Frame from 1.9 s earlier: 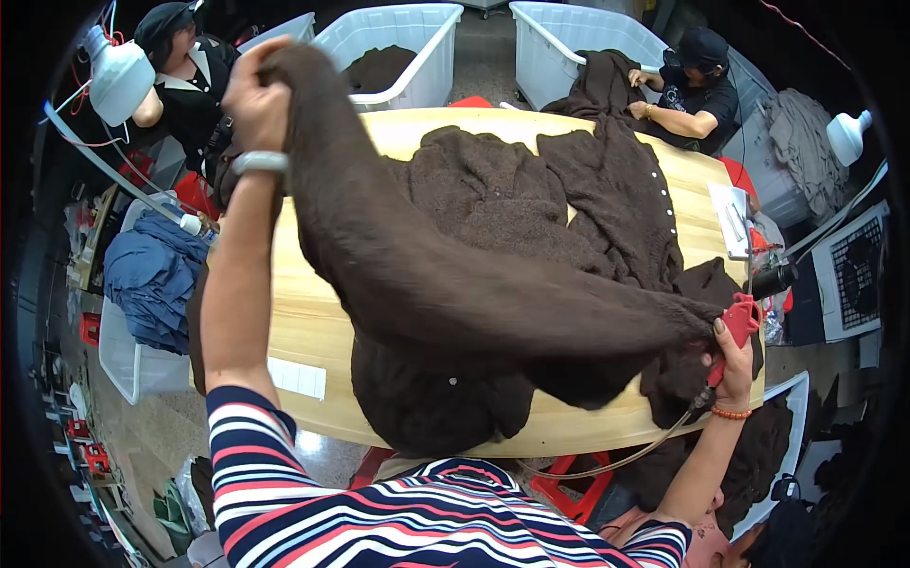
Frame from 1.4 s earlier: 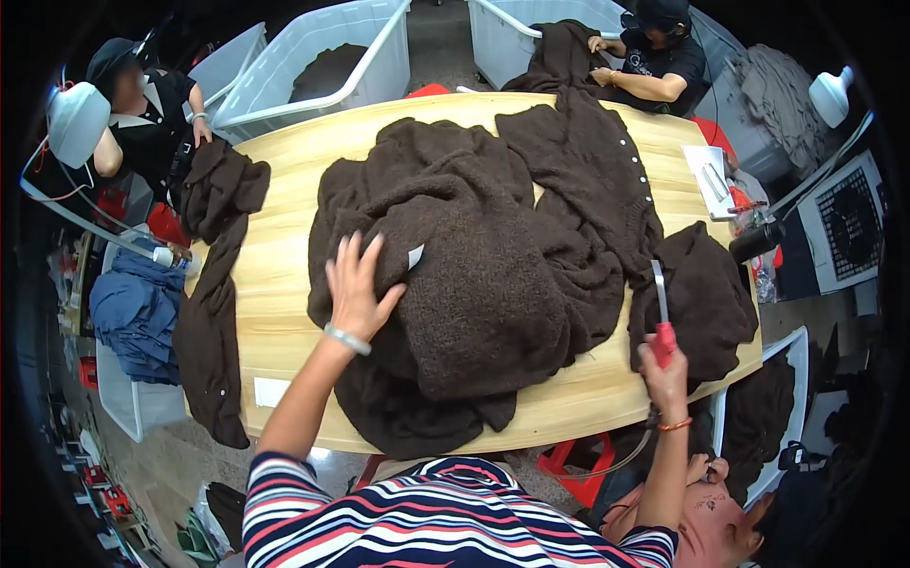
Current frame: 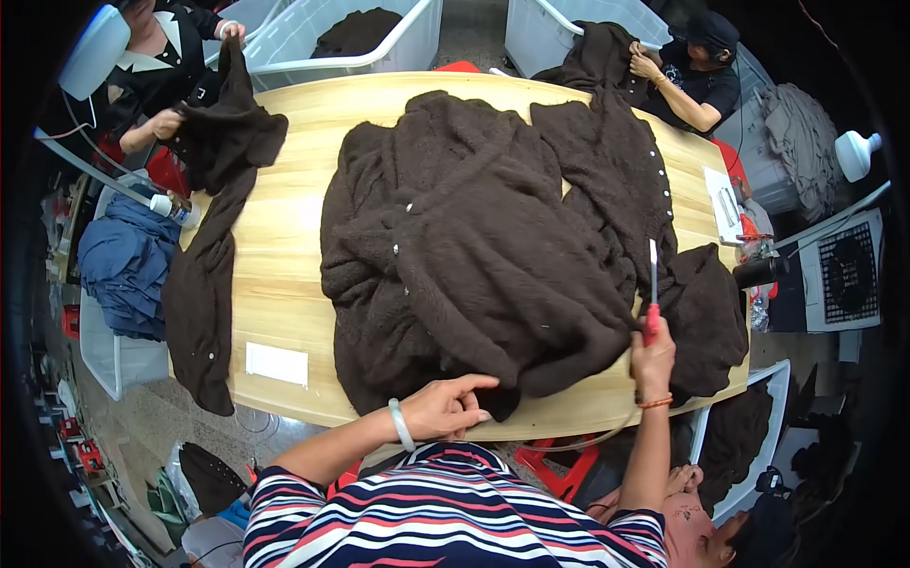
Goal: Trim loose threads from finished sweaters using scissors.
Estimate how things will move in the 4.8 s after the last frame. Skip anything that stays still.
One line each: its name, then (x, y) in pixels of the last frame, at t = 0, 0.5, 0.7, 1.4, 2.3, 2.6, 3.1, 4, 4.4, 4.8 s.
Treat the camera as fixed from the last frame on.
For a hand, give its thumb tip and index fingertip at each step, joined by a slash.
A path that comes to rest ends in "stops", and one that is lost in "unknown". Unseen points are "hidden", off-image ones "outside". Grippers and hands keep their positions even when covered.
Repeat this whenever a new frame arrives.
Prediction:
red air blow gun with metal nozzle: (653, 318) (593, 352) (542, 346) (494, 340) (473, 401) (488, 405) (486, 420) (465, 397) (462, 405) (484, 392)
left hand: (479, 412)/(488, 384) (425, 240)/(420, 227) (447, 217)/(440, 203) (431, 245)/(434, 252) (423, 289)/(431, 296) (422, 298)/(430, 306) (427, 299)/(431, 295) (407, 273)/(413, 277) (406, 281)/(413, 285) (419, 298)/(425, 299)
right hand: (634, 332)/(643, 322) (577, 363)/(586, 340) (530, 358)/(539, 335) (483, 350)/(498, 341) (466, 415)/(484, 405) (474, 420)/(489, 406) (483, 432)/(496, 424) (465, 410)/(481, 404) (460, 419)/(475, 409) (477, 409)/(493, 401)

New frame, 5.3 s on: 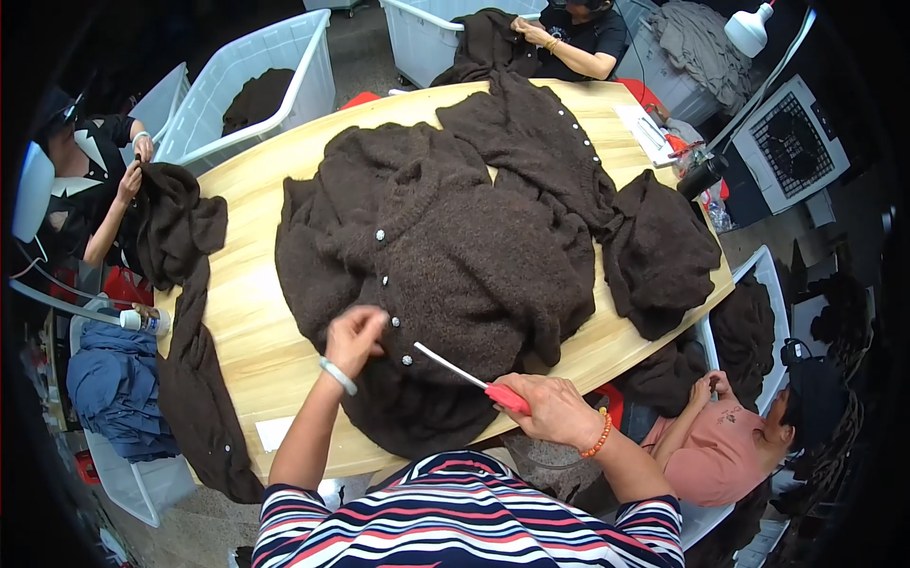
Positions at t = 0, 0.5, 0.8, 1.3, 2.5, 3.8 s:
red air blow gun with metal nozzle: (503, 396) (608, 335) (585, 297) (372, 249) (614, 305) (580, 65)
dark brown buttoned cardigan: (462, 277) (473, 262) (458, 314) (415, 320) (456, 297) (456, 297)
dark brown buttoned cardigan: (660, 256) (660, 256) (660, 256) (660, 256) (660, 256) (488, 282)
left hand: (383, 312)/(383, 313) (507, 301)/(512, 273) (461, 377)/(471, 382) (461, 381)/(446, 377) (441, 388)/(429, 371) (497, 277)/(487, 234)
right hand: (503, 405)/(504, 385) (595, 344)/(593, 325) (573, 307)/(572, 287) (384, 298)/(385, 244) (609, 322)/(612, 301) (545, 92)/(537, 54)

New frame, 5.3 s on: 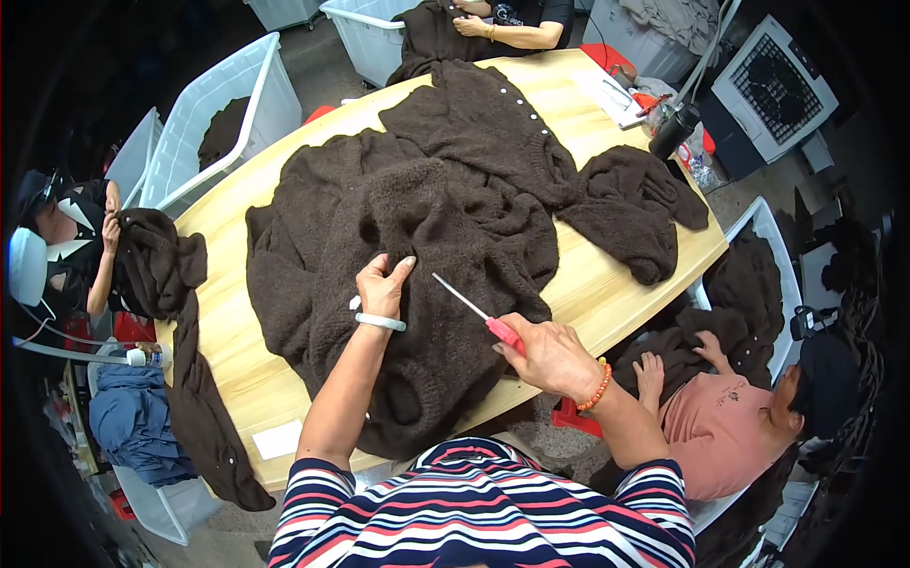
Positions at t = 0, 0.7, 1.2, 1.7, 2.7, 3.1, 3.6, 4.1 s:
red air blow gun with metal nozzle: (502, 331) (510, 340) (490, 375) (503, 371) (497, 381) (488, 393) (491, 377) (473, 289)
dark brown buttoned cardigan: (419, 291) (418, 306) (417, 308) (420, 313) (426, 316) (421, 310) (417, 310) (412, 307)
left hand: (411, 259)/(406, 259) (416, 326)/(412, 309) (400, 320)/(401, 316) (408, 347)/(402, 338) (402, 354)/(399, 359) (392, 361)/(393, 353) (359, 307)/(362, 298) (386, 286)/(386, 278)
right hand: (498, 354)/(501, 330) (507, 356)/(508, 333) (497, 386)/(503, 368) (504, 382)/(507, 364) (506, 393)/(501, 374) (499, 403)/(491, 383) (497, 388)/(486, 365) (482, 302)/(491, 288)

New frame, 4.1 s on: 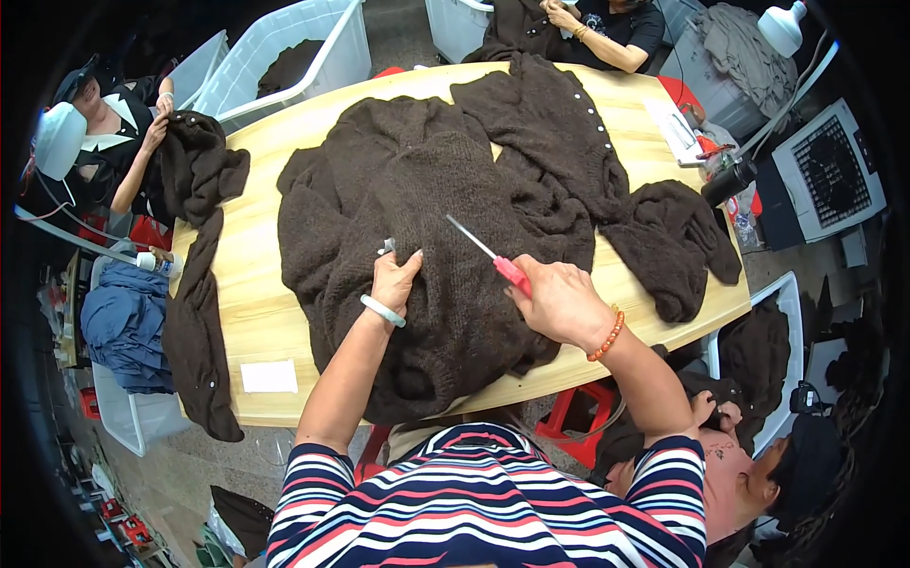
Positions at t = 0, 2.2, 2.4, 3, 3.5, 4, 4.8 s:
red air blow gun with metal nozzle: (509, 273) (489, 301) (466, 303) (562, 362) (613, 367) (575, 338) (483, 356)
dark brown buttoned cardigan: hidden (374, 270) (374, 270) (427, 238) (451, 205) (380, 211) (375, 214)
dark brown buttoned cardigan: (441, 277) (171, 348) (141, 344) (196, 323) stops
right hand: (514, 288)/(526, 277) (472, 313)/(471, 287) (456, 317)/(459, 292) (547, 370)/(561, 351) (603, 375)/(612, 361) (568, 347)/(574, 330) (478, 367)/(484, 344)

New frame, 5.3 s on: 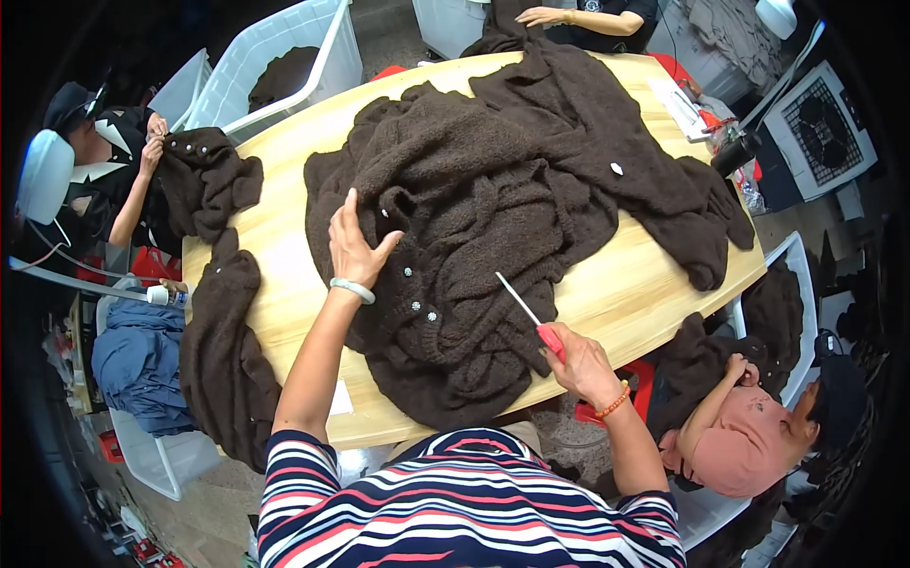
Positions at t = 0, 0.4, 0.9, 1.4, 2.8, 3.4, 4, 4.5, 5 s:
red air blow gun with metal nozzle: (550, 339) (477, 295) (490, 319) (572, 298) (512, 394) (510, 417) (516, 415) (527, 396) (517, 395)
dark brown buttoned cardigan: (427, 206) (442, 189) (433, 198) (446, 232) (442, 246) (443, 250) stops
left hand: (390, 228)/(350, 190) (405, 221)/(403, 210) (396, 230)/(370, 202) (418, 261)/(423, 249) (453, 316)/(451, 305) (441, 344)/(441, 339) (443, 368)/(446, 357) (452, 340)/(450, 315) (452, 332)/(449, 326)
right hand: (546, 350)/(547, 326) (481, 311)/(491, 298) (485, 331)/(491, 314) (554, 310)/(559, 287) (518, 405)/(522, 391) (519, 428)/(521, 413) (525, 425)/(524, 411) (532, 406)/(531, 388) (526, 404)/(531, 394)

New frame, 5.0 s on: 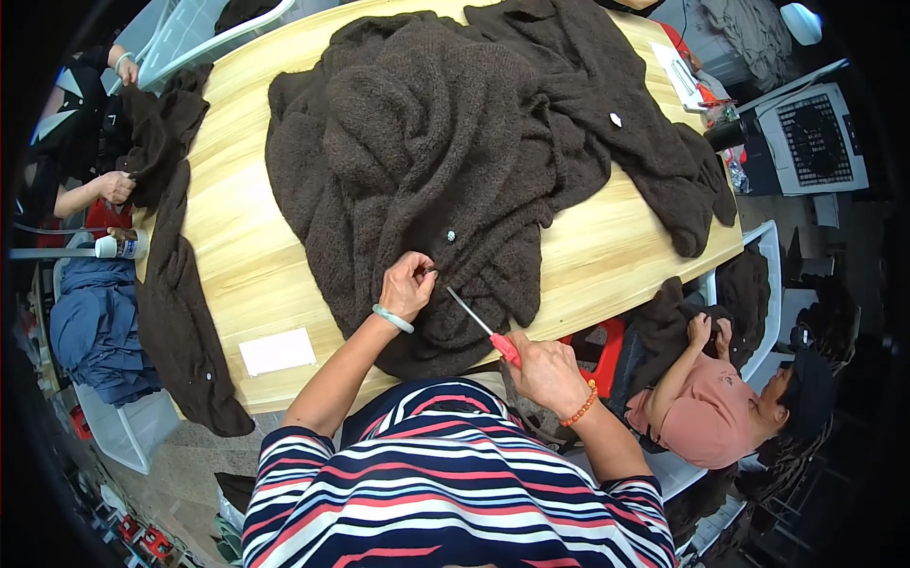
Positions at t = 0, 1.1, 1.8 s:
red air blow gun with metal nozzle: (503, 346) (521, 346) (533, 339)
dark brown buttoned cardigan: (422, 185) (427, 186) (443, 191)
left hand: (431, 272)/(428, 265) (427, 301)/(429, 282) (435, 303)/(412, 315)
right hand: (513, 357)/(518, 346) (521, 357)/(521, 338) (526, 349)/(531, 327)

